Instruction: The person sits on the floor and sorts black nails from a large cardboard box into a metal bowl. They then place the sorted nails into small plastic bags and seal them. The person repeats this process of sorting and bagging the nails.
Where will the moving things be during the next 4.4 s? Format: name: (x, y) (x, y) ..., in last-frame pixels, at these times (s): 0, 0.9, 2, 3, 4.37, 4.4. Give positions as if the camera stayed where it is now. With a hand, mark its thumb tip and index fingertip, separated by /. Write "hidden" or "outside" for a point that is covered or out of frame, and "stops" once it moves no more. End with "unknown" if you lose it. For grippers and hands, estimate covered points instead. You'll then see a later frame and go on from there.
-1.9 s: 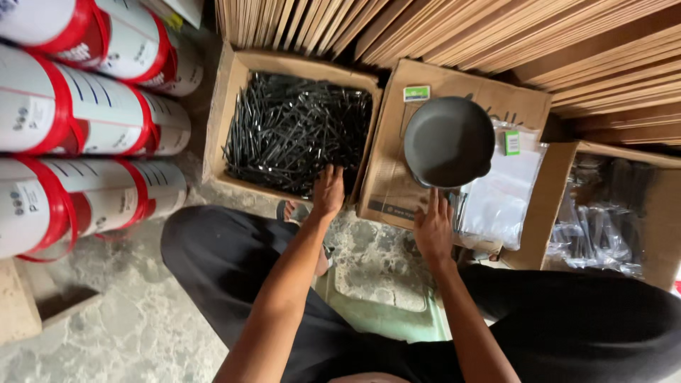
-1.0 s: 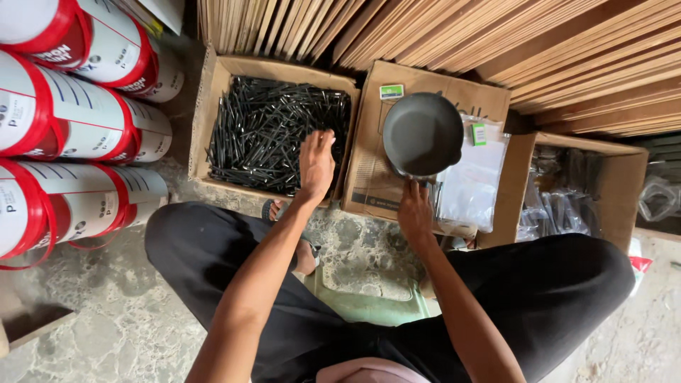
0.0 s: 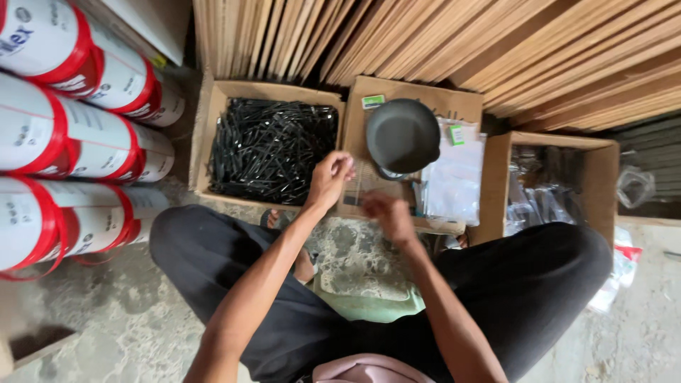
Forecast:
long black nail: (352, 177) (401, 139) stops
long black nail: hidden hidden (341, 183) (407, 158) stops
left hand: (350, 161)/(351, 158) (327, 182)/(331, 173) (347, 175)/(343, 174) (318, 188)/(319, 176) (376, 189)/(377, 184) (385, 198)/(387, 191)
right hand: (369, 204)/(362, 198) (395, 217)/(394, 212) (394, 212)/(388, 209) (414, 173)/(418, 164) (402, 189)/(386, 197) (405, 184)/(385, 194)

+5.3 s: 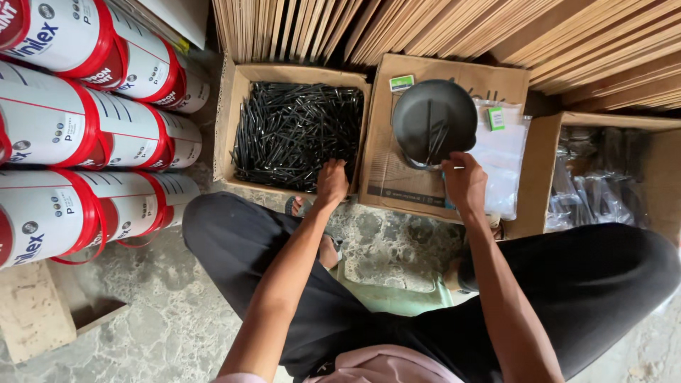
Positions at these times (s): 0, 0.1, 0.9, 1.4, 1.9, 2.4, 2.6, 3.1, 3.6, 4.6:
long black nail: hidden hidden hidden (362, 156) (437, 168) (442, 139) (442, 139) hidden hidden hidden
long black nail: hidden hidden hidden hidden hidden hidden hidden (367, 161) (434, 169) hidden
left hand: (342, 176)/(343, 167) (342, 174)/(344, 159) (340, 179)/(341, 167) (364, 150)/(361, 150) (413, 203)/(425, 191) (317, 181)/(315, 165) (320, 179)/(319, 172) (369, 158)/(373, 155) (410, 199)/(426, 188) (333, 179)/(333, 174)
right hand: (447, 161)/(451, 156) (438, 172)/(439, 165) (422, 203)/(418, 196) (416, 202)/(413, 199) (435, 176)/(431, 177) (442, 166)/(451, 157) (435, 190)/(427, 171) (417, 197)/(409, 194) (438, 174)/(433, 171) (419, 203)/(415, 193)

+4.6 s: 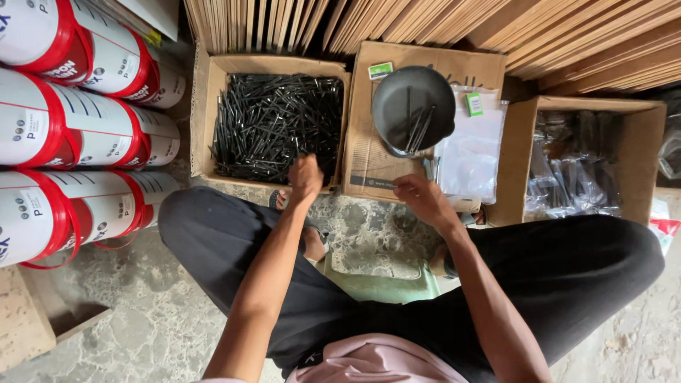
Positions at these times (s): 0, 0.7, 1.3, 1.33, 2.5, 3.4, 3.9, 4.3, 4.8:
long black nail: (301, 152) (409, 165) (423, 130) (423, 130) hidden hidden hidden hidden hidden
long black nail: hidden hidden (297, 148) (297, 149) (391, 175) hidden hidden hidden hidden
left hand: (315, 171)/(315, 166) (402, 200)/(412, 192) (303, 172)/(302, 165) (306, 171)/(304, 165) (383, 156)/(386, 155) (318, 175)/(319, 159) (313, 172)/(313, 168) (311, 169)/(311, 167) (309, 153)/(308, 150)
right hand: (400, 191)/(395, 181) (409, 177)/(404, 172) (417, 156)/(424, 142) (417, 157)/(423, 143) (402, 195)/(397, 184) (404, 186)/(398, 173) (400, 205)/(392, 193) (403, 205)/(399, 195) (409, 207)/(404, 196)

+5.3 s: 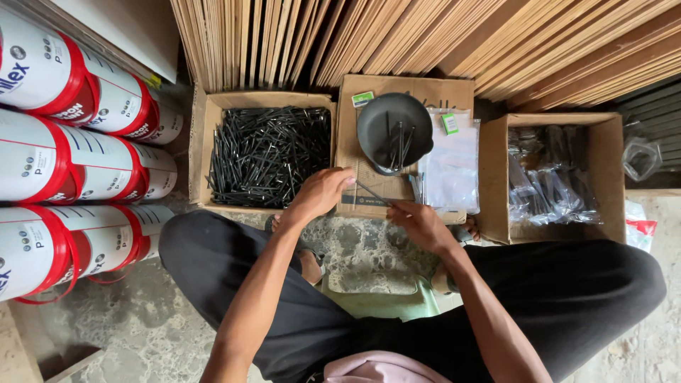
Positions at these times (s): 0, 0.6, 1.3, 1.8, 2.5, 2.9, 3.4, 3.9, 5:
long black nail: (371, 191) (397, 149) (391, 144) (391, 144) (391, 144) (391, 144) hidden hidden hidden
long black nail: hidden hidden hidden hidden (313, 167) (384, 199) (409, 150) hidden hidden
left hand: (345, 181)/(358, 170) (335, 198)/(333, 188) (308, 192)/(310, 178) (311, 188)/(311, 186) (316, 171)/(316, 173) (374, 199)/(378, 201) (334, 175)/(330, 160) (338, 180)/(334, 167) (318, 191)/(316, 179)
right hand: (394, 215)/(388, 204) (400, 164)/(399, 170) (390, 212)/(381, 202) (389, 215)/(382, 208) (390, 214)/(385, 208) (387, 203)/(385, 198) (421, 166)/(414, 166) (398, 175)/(397, 176) (384, 194)/(381, 166)

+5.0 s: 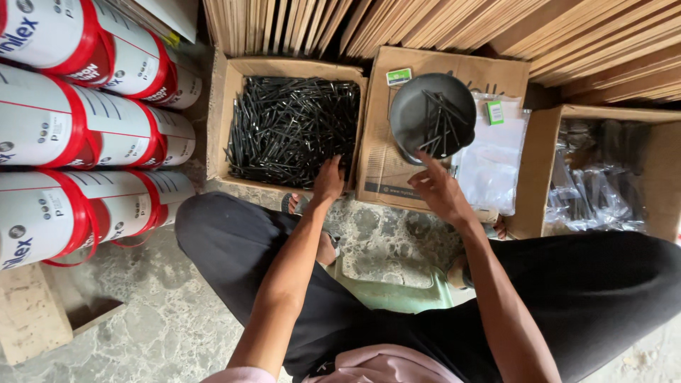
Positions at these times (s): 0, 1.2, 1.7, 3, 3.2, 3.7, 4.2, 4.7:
long black nail: hidden hidden hidden (338, 157) (398, 197) (436, 152) hidden hidden
left hand: (340, 170)/(339, 157) (402, 176)/(409, 162) (332, 180)/(328, 171) (338, 152)/(337, 152) (392, 173)/(392, 176) (369, 179)/(370, 168) (319, 159)/(315, 153) (316, 152)/(316, 149)
right hand: (415, 185)/(414, 153) (444, 163)/(440, 165) (432, 171)/(436, 154) (421, 209)/(419, 199) (420, 192)/(408, 193) (438, 166)/(432, 166) (426, 182)/(422, 169) (427, 197)/(421, 187)

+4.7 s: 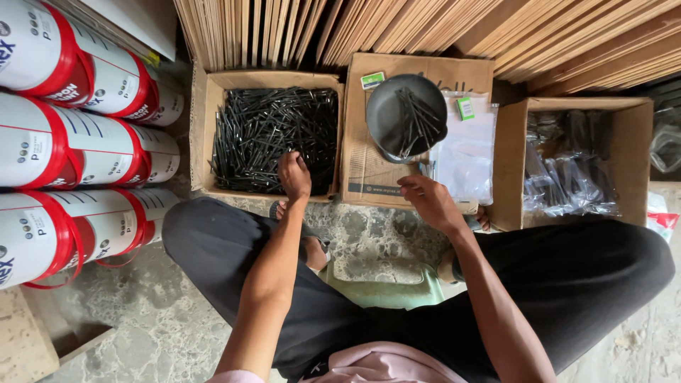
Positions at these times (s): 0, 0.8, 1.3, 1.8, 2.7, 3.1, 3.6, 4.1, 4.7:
long black nail: (293, 153) (387, 169) hidden hidden hidden hidden hidden hidden hidden
long black nail: hidden hidden hidden hidden hidden hidden hidden (295, 166) (372, 157)
left hand: (299, 158)/(299, 156) (382, 155)/(378, 137) (331, 163)/(328, 152) (316, 187)/(312, 185) (299, 190)/(300, 187) (297, 189)/(293, 182) (297, 187)/(294, 181) (296, 174)/(297, 174) (368, 170)/(370, 168)
right hand: (406, 191)/(400, 182) (403, 197)/(397, 192) (426, 166)/(428, 152) (421, 179)/(418, 171) (427, 182)/(425, 173) (428, 184)/(424, 175) (428, 182)/(426, 174) (432, 184)/(427, 173) (414, 179)/(403, 177)

